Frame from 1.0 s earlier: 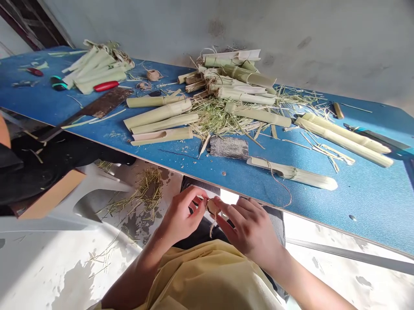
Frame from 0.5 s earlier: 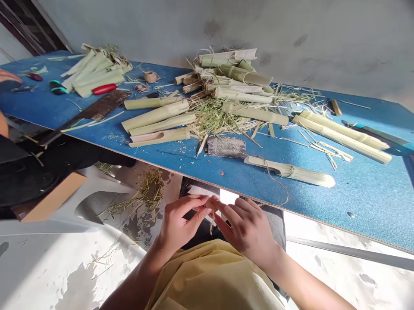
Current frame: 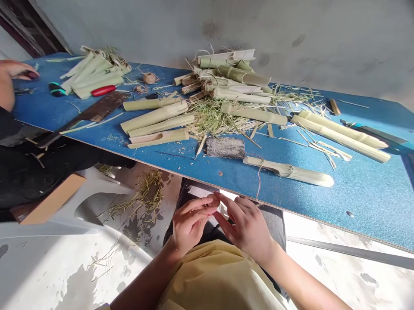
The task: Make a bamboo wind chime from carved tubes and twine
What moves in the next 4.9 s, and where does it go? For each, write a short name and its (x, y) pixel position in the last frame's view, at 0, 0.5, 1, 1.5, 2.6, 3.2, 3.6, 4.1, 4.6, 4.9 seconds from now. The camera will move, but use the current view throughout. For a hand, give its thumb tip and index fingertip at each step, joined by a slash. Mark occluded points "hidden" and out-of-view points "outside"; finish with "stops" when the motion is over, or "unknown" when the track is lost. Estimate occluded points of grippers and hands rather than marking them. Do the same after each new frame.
small carved bamboo pendant: (214, 201) (214, 203) (213, 202) (217, 204) (228, 203) (209, 203) (211, 203) (202, 207) (204, 204) (205, 205)
length of twine: (258, 189) (263, 192) (265, 191) (266, 190) (267, 190) (265, 196) (262, 197) (261, 196) (260, 197) (263, 195)
left hand: (207, 212)/(216, 210) (200, 209)/(208, 216) (210, 211)/(215, 211) (211, 212)/(219, 214) (218, 209)/(221, 208) (205, 196)/(209, 197) (203, 194)/(207, 199) (191, 191)/(197, 196) (191, 193)/(200, 201) (194, 191)/(200, 201)
right hand: (216, 212)/(215, 199) (223, 201)/(228, 215) (223, 200)/(222, 199) (222, 218)/(217, 215) unknown

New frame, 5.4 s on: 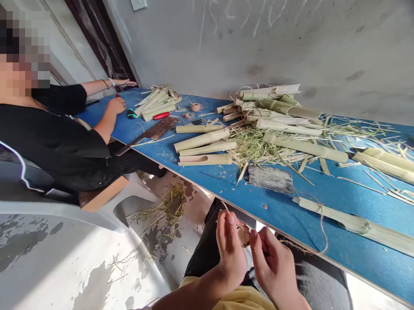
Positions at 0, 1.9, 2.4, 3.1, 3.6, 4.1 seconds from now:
small carved bamboo pendant: (243, 235) (222, 239) (205, 215) hidden hidden hidden
length of twine: (324, 248) (318, 211) (288, 215) (282, 237) (294, 243) (300, 243)
left hand: (226, 217)/(234, 228) (276, 245)/(266, 249) (235, 220)/(234, 233) (221, 225)/(228, 212) (220, 232)/(230, 217) (217, 226)/(229, 220)

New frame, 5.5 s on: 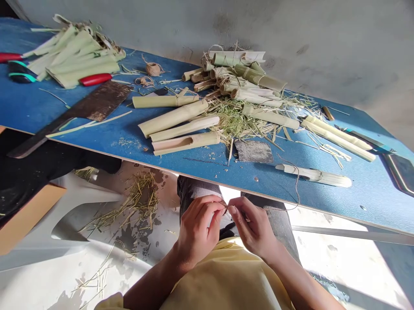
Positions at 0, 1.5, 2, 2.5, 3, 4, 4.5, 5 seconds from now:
small carved bamboo pendant: hidden (223, 204) (222, 203) (229, 197) (215, 212) (153, 223) (191, 220) hidden
length of twine: (297, 204) (293, 198) (217, 218) (230, 213) (221, 213) (198, 214) (223, 197) hidden
left hand: (218, 209)/(224, 208) (209, 206)/(217, 213) (210, 203)/(217, 205) (216, 211)/(213, 223) (212, 201)/(225, 204) (151, 197)/(156, 210) (203, 203)/(199, 219) unknown
right hand: (231, 208)/(227, 211) (232, 194)/(238, 210) (229, 193)/(239, 207) (240, 189)/(248, 204) (223, 204)/(225, 220) (240, 216)/(248, 224) (259, 193)/(283, 203) unknown

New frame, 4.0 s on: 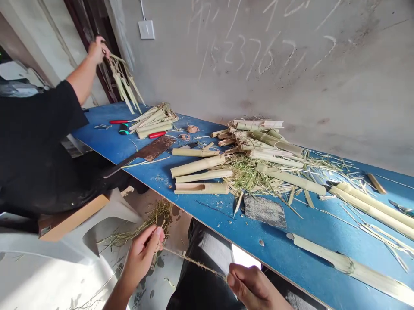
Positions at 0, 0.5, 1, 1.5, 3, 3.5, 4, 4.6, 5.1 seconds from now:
small carved bamboo pendant: (155, 256) (184, 262) (192, 291) outside outside stops
length of twine: (193, 261) (215, 249) (275, 203) (292, 248) outside (263, 306) (270, 306) (268, 303) (262, 295)
left hand: (161, 229)/(161, 244) (197, 249)/(192, 267) (255, 256)/(254, 283) outside (261, 222)/(249, 207) (257, 222)/(256, 231) (253, 229)/(254, 222) (242, 211)/(247, 214) (241, 210)/(243, 211)
right hand: (230, 279)/(242, 299) (245, 256)/(269, 278) (322, 160)/(286, 193) unknown

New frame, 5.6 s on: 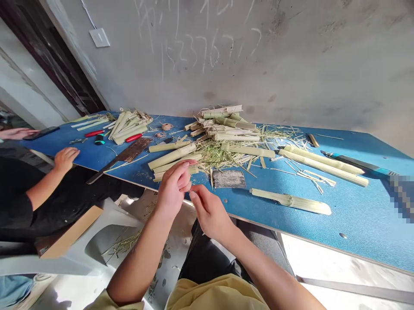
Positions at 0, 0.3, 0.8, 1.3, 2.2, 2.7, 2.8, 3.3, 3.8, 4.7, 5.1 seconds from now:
length of twine: (191, 185) (196, 176) (199, 174) (194, 176) (206, 183) (235, 229) (236, 229) (228, 218) (225, 201) (244, 225) (249, 222)
left hand: (189, 162)/(195, 162) (178, 165)/(185, 163) (190, 171)/(196, 172) (182, 173)/(188, 177) (202, 183)/(204, 191) (202, 181)/(206, 175) (205, 182)/(212, 175) (207, 174)/(199, 190) (213, 155)/(215, 169) (256, 187)/(259, 195) (250, 222)/(242, 235)
right hand: (191, 195)/(189, 198) (208, 187)/(206, 193) (204, 177)/(206, 190) (202, 180)/(203, 183) (210, 184)/(211, 180) (215, 186)/(214, 191) (215, 187)/(215, 192) (217, 185)/(217, 188) (228, 162)/(234, 169) (263, 184)/(269, 187) (268, 220)/(259, 225)

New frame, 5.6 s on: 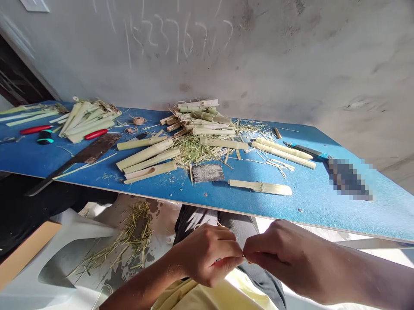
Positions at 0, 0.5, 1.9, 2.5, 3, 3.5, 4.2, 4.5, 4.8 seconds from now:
length of twine: (245, 258) (264, 200) (253, 219) (224, 183) (223, 180) (264, 216) (279, 217) (285, 218) (269, 207)
carved bamboo tube with node: (260, 187) (260, 187) (226, 178) (200, 180) (203, 183) (211, 166) (224, 197) stops
left hand: (240, 259)/(234, 268) (246, 220)/(246, 234) (226, 164)/(234, 170) (201, 190)/(199, 177) (204, 193)/(200, 182) (208, 175)/(208, 164) (208, 168)/(207, 167) (224, 145)/(225, 145) (222, 146)/(221, 140)
right hand: (248, 253)/(266, 274) (290, 219)/(283, 217) (270, 189)/(257, 192) (234, 190)/(224, 186) (233, 189)/(226, 188) (303, 185)/(287, 190) unknown

